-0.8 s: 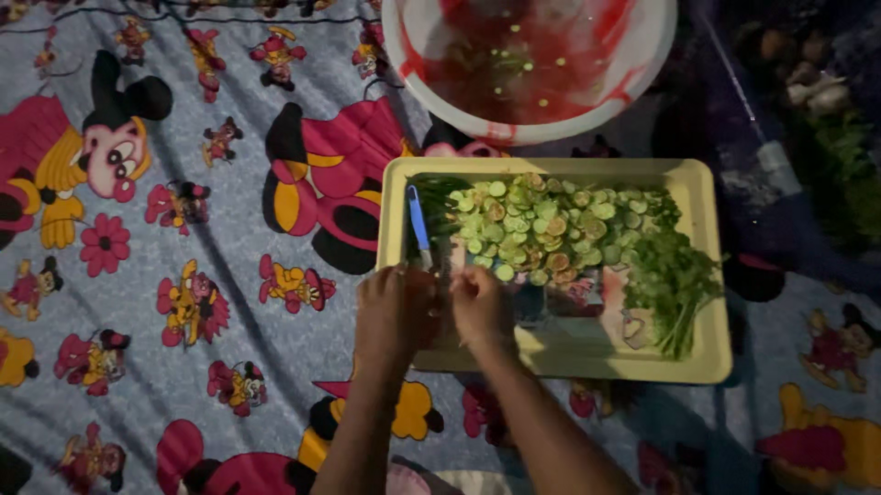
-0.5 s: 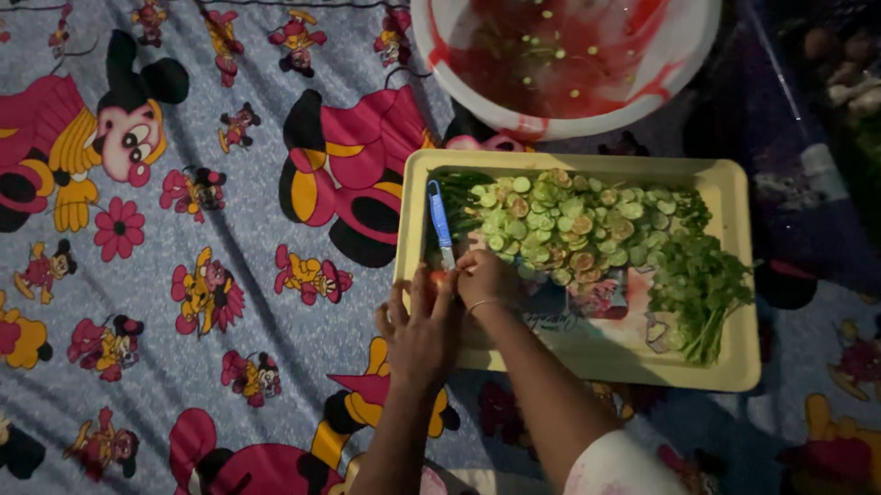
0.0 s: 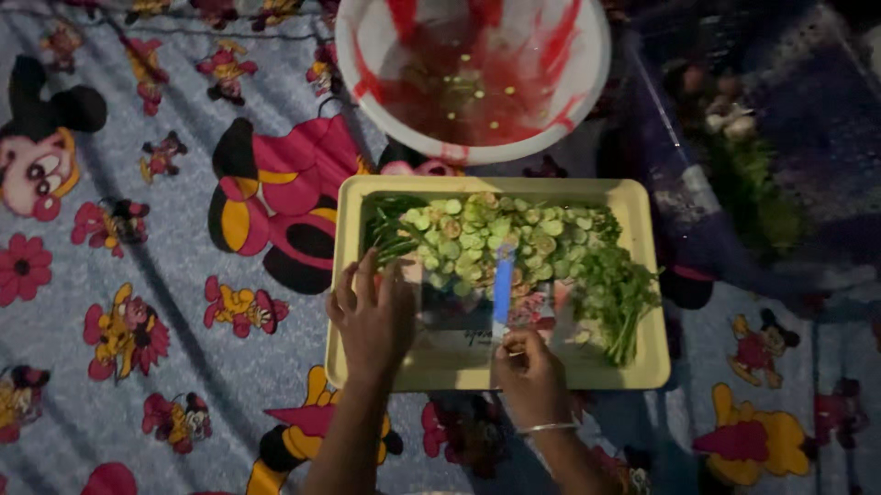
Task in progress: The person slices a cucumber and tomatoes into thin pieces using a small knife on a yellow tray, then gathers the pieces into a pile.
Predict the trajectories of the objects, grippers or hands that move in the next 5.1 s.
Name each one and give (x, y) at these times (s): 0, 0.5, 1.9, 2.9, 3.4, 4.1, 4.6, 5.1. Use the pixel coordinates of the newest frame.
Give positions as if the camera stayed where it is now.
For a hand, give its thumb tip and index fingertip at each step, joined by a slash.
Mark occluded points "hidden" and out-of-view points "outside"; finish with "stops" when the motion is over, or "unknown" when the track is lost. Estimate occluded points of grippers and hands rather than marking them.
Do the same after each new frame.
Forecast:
yellow tray: (496, 282) (496, 282) (496, 282) (496, 282) (493, 282) (496, 287) (466, 283) (272, 314)
blue-handled knife: (501, 305) (460, 328) stops
handful of brown potatoes: hidden hidden hidden (677, 285) (686, 310) (631, 306) (615, 296) (422, 314)
left hand: (413, 298)/(396, 262) (529, 256)/(516, 260) (723, 188)/(691, 121) (401, 235)/(348, 206) (375, 253)/(347, 258) (377, 248)/(344, 247) (313, 252)/(295, 261) (117, 294)/(105, 303)
right hand: (501, 352)/(507, 348) (540, 293)/(541, 293) (658, 127)/(657, 106) (697, 268)/(670, 239) (685, 279)/(662, 289) (615, 305)/(621, 286) (609, 273)/(600, 272) (420, 290)/(414, 285)

